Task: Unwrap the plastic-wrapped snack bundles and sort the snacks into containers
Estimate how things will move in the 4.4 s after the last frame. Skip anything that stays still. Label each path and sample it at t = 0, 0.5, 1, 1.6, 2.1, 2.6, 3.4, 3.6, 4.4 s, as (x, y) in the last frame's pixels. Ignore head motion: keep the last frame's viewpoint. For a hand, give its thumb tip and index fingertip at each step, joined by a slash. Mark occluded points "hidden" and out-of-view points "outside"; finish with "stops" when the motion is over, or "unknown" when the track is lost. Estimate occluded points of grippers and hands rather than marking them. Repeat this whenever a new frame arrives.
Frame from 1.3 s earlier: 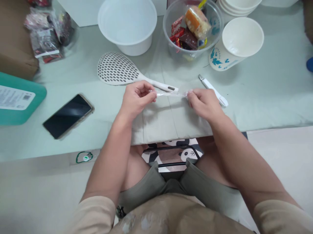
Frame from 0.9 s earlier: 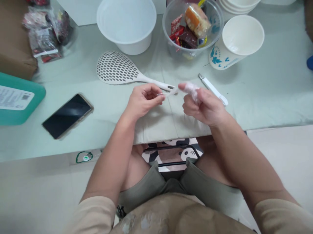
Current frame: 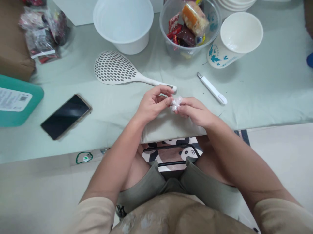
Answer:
clear plastic wrap strip: (176, 103) (173, 97) (171, 95) (173, 95) hidden hidden hidden hidden hidden
bundle of brown and silver snack packets: (42, 45) (42, 45) (42, 45) (42, 45) (42, 45) (42, 45) (42, 45) (44, 54) (130, 82)
clear plastic wrap sheet: (42, 45) (42, 45) (42, 45) (42, 45) (42, 45) (42, 45) (42, 45) (44, 54) (130, 82)
left hand: (179, 100)/(175, 96) (177, 106)/(175, 95) (175, 101)/(172, 93) (176, 93)/(175, 99) (169, 88)/(162, 90) (129, 78)/(125, 76) (59, 85)/(54, 92) (68, 90)/(45, 85) (100, 67)/(108, 69)
right hand: (175, 110)/(177, 114) (171, 102)/(180, 109) (170, 98)/(174, 99) (172, 98)/(166, 94) (234, 51)/(259, 14) (170, 71)/(168, 76) (34, 57)/(21, 41) (48, 68)/(31, 46) (120, 97)/(107, 64)

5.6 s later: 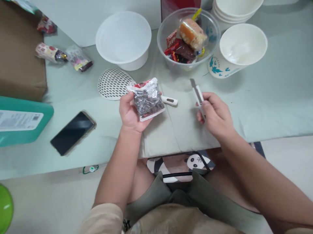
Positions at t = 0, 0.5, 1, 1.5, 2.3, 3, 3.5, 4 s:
bundle of brown and silver snack packets: (148, 100) (149, 103) (147, 100) (146, 98) (139, 94) (136, 95) (134, 97) (140, 99)
clear plastic wrap sheet: (148, 100) (149, 103) (147, 100) (146, 98) (139, 94) (136, 95) (134, 97) (140, 99)
white utility knife: (199, 98) (164, 110) (157, 112) (154, 116) (152, 115) (150, 118) (150, 118) (216, 91)
left hand: (130, 85)/(144, 85) (133, 89)/(149, 88) (128, 86)/(145, 85) (141, 89)/(150, 84) (127, 84)/(134, 73) (123, 89)/(129, 80) (119, 86)/(129, 78) (107, 86)/(133, 79)
right hand: (199, 102)/(193, 101) (164, 121)/(159, 107) (162, 123)/(152, 108) (161, 126)/(148, 110) (163, 130)/(147, 117) (161, 132)/(145, 120) (160, 132)/(145, 122) (214, 102)/(213, 95)

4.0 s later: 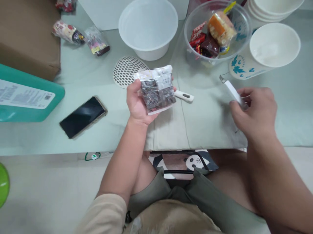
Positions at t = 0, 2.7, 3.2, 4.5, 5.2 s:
bundle of brown and silver snack packets: (157, 90) (196, 106) (192, 109) (179, 109) (178, 114)
clear plastic wrap sheet: (157, 90) (200, 107) (183, 97) (179, 107) (178, 115)
white utility knife: (234, 92) (221, 98) stops
left hand: (134, 69)/(157, 68) (200, 104)/(193, 103) (173, 77)/(168, 85) (156, 89)/(155, 94) (166, 116)/(165, 111)

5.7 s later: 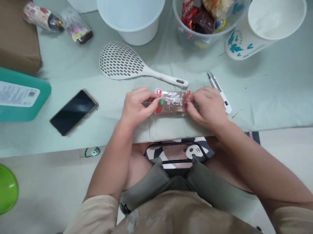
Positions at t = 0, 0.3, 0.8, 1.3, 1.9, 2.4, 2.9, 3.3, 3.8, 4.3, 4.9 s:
bundle of brown and silver snack packets: (173, 103) (172, 107) (168, 110) (174, 111) (174, 109) (174, 105) (177, 102) stops
clear plastic wrap sheet: (172, 101) (171, 103) (160, 102) (170, 101) (172, 94) (174, 93) (176, 91) (175, 93) (177, 93) (177, 99) (177, 108)
left hand: (157, 100)/(157, 104) (158, 105)/(157, 110) (151, 89)/(146, 96) (149, 85)/(148, 95) (147, 73)/(144, 88) (141, 71)/(137, 83) (150, 82)/(142, 92) (154, 104)/(156, 97) (150, 107)/(150, 109) (148, 121)/(149, 123) (149, 106)/(144, 99)
right hand: (188, 103)/(188, 105) (177, 108)/(177, 99) (175, 91)/(173, 94) (185, 82)/(186, 86) (198, 71)/(197, 80) (210, 64)/(205, 73) unknown

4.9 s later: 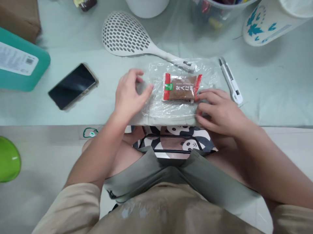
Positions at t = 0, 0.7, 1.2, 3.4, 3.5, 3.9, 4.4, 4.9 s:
bundle of brown and silver snack packets: (182, 88) (182, 88) (182, 88) outside outside outside outside outside
left hand: (150, 87)/(146, 80) (147, 81)/(146, 76) (169, 116)/(165, 82) (165, 109)/(161, 83) (164, 110)/(161, 83) (164, 111)/(162, 84) (164, 109)/(162, 84) (148, 74)/(143, 59)
right hand: (197, 115)/(198, 117) (197, 111)/(202, 112) (186, 116)/(186, 82) outside unknown

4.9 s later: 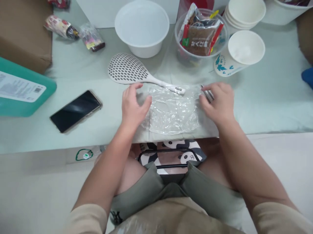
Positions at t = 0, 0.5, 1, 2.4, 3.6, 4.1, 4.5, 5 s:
clear plastic wrap sheet: (172, 110) (174, 108) (168, 105) (178, 100) (172, 98) (171, 99) (178, 100) (175, 97)
left hand: (149, 98)/(144, 87) (150, 91)/(148, 81) (146, 85)/(133, 78) (153, 91)/(150, 87) (139, 74)/(134, 83) (147, 78)/(136, 80) (158, 88)/(156, 91) (149, 85)/(148, 86)
right hand: (203, 95)/(201, 92) (191, 112)/(194, 105) (192, 110)/(193, 99) (194, 96)/(194, 92) (195, 106)/(191, 104) (194, 102)/(193, 102) (200, 92)/(201, 92) (196, 98)/(196, 88)

